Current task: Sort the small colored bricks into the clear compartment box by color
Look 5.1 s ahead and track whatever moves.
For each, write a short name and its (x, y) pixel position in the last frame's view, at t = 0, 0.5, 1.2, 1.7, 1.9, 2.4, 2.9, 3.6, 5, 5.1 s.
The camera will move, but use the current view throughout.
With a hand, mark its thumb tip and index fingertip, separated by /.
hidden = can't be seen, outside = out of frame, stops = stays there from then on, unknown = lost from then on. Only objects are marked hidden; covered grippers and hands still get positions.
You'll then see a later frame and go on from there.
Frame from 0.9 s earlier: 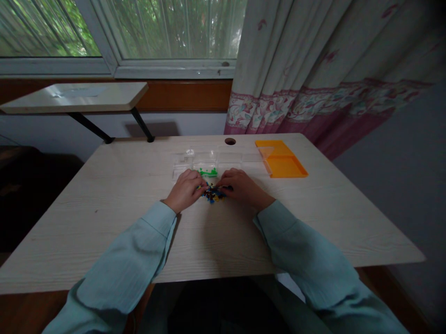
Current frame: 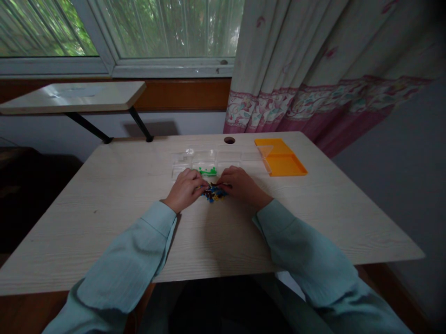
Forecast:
left hand: (208, 188)/(208, 187) (207, 187)/(210, 179) (204, 183)/(204, 183) (210, 194)/(207, 188) (210, 196)/(205, 189) (211, 194)/(205, 189) (205, 187)/(204, 184) (204, 195)/(202, 190) (202, 180)/(200, 180) (203, 180)/(200, 180)
right hand: (219, 186)/(218, 186) (216, 186)/(213, 185) (214, 194)/(213, 191) (216, 191)/(213, 190) (216, 190)/(214, 188) (218, 187)/(216, 185) (219, 185)/(215, 185) (218, 187)/(214, 187) (227, 173)/(226, 175) (226, 176)/(224, 177)

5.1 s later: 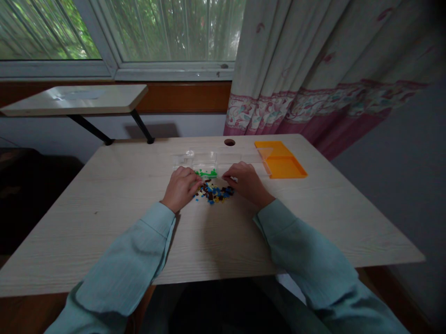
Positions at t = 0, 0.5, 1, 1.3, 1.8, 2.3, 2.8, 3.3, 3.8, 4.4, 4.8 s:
small brown brick: hidden hidden hidden hidden hidden hidden (218, 179) (228, 169) (226, 173) stops
right hand: (226, 178)/(224, 179) (223, 185)/(219, 184) (229, 189)/(225, 189) (230, 188)/(227, 189) (227, 182)/(222, 182) (222, 183)/(217, 182) (222, 180)/(217, 179) (233, 169)/(230, 170) (232, 170)/(228, 170) (216, 185)/(211, 184) (215, 185)/(215, 183)

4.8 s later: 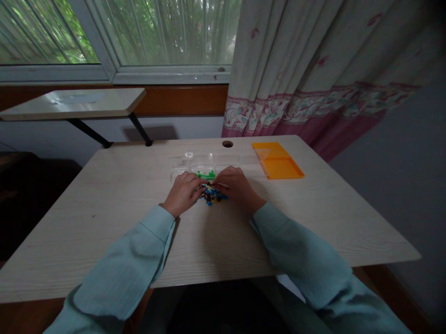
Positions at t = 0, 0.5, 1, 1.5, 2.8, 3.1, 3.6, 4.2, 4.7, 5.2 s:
small brown brick: (213, 184) (225, 170) (228, 173) (222, 173) stops
small brown brick: hidden hidden hidden hidden (210, 181) (219, 173) (226, 169) stops
left hand: (204, 189)/(207, 184) (210, 201)/(209, 196) (209, 199)/(208, 197) (207, 189)/(205, 190) (206, 183)/(209, 184) (206, 186)/(209, 183) (210, 198)/(210, 195) (207, 191)/(209, 190) (208, 198)/(208, 194) (207, 198)/(208, 195)
right hand: (214, 186)/(213, 184) (229, 171)/(230, 172) (230, 171)/(230, 173) (227, 171)/(226, 170) (210, 184)/(210, 183) (221, 172)/(220, 174) (230, 168)/(230, 169) (230, 170)/(230, 172) (216, 192)/(213, 191) (217, 197)/(212, 197)

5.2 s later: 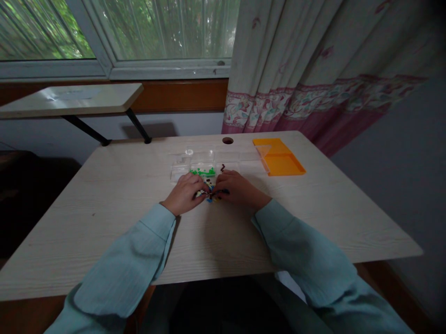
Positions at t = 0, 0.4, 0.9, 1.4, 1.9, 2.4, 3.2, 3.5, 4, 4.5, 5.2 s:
small brown brick: hidden (214, 191) (227, 169) (228, 169) (229, 175) hidden hidden hidden hidden hidden hidden
small brown brick: hidden hidden hidden hidden hidden hidden hidden hidden (206, 181) (208, 182) (228, 167)
left hand: (207, 195)/(208, 192) (211, 203)/(210, 194) (211, 199)/(213, 193) (208, 195)/(213, 192) (208, 195)/(211, 191) (211, 198)/(210, 193) (213, 196)/(212, 192) (213, 195)/(212, 193) (206, 181)/(203, 185) (208, 181)/(203, 188) (201, 177)/(201, 181)
right hand: (217, 195)/(212, 194) (218, 192)/(215, 194) (229, 168)/(230, 168) (231, 167)/(232, 169) (230, 166)/(228, 167) (220, 195)/(216, 196) (224, 193)/(219, 194) (223, 192)/(218, 192) (215, 187)/(214, 185) (210, 187)/(208, 185) (231, 166)/(231, 168)

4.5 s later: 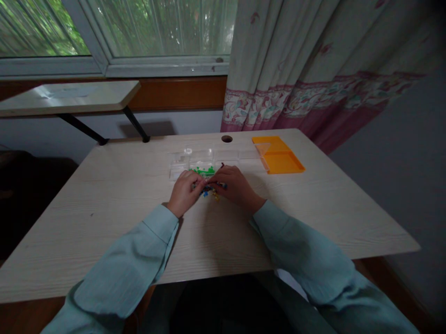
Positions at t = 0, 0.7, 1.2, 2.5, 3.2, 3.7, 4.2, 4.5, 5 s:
small brown brick: (208, 181) (227, 165) (226, 168) hidden hidden hidden hidden hidden hidden
small brown brick: hidden hidden hidden hidden hidden (208, 190) (206, 180) (209, 180) (217, 173)
left hand: (207, 180)/(202, 187) (200, 176)/(200, 180) (201, 179)/(201, 180) (206, 194)/(205, 189) (206, 192)/(205, 190) (210, 192)/(207, 190) (204, 181)/(203, 183) (207, 182)/(205, 186) (200, 176)/(201, 180)
right hand: (209, 185)/(207, 184) (231, 164)/(230, 167) (229, 167)/(230, 169) (222, 171)/(221, 172) (222, 171)/(221, 173) (221, 172)/(221, 173) (212, 186)/(209, 181) (211, 185)/(207, 182) (218, 174)/(218, 174)

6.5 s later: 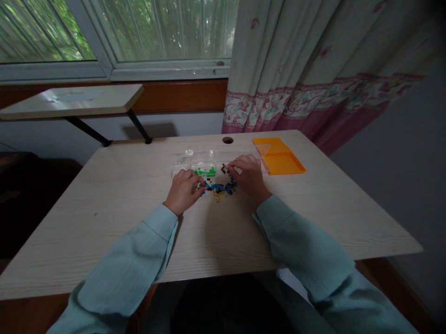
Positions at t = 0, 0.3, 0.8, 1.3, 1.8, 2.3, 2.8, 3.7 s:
small brown brick: hidden hidden (209, 188) (206, 179) (206, 182) (224, 167) (228, 168) hidden
left hand: (205, 188)/(204, 184) (209, 192)/(207, 188) (209, 189)/(207, 187) (205, 179)/(204, 185) (206, 179)/(205, 187) (200, 176)/(201, 181) (200, 176)/(200, 180) (207, 188)/(205, 183)
right hand: (228, 166)/(229, 168) (225, 168)/(226, 170) (223, 170)/(223, 173) (209, 187)/(207, 182) (208, 186)/(206, 184) (226, 166)/(225, 167) (231, 166)/(231, 168) (227, 167)/(227, 168)

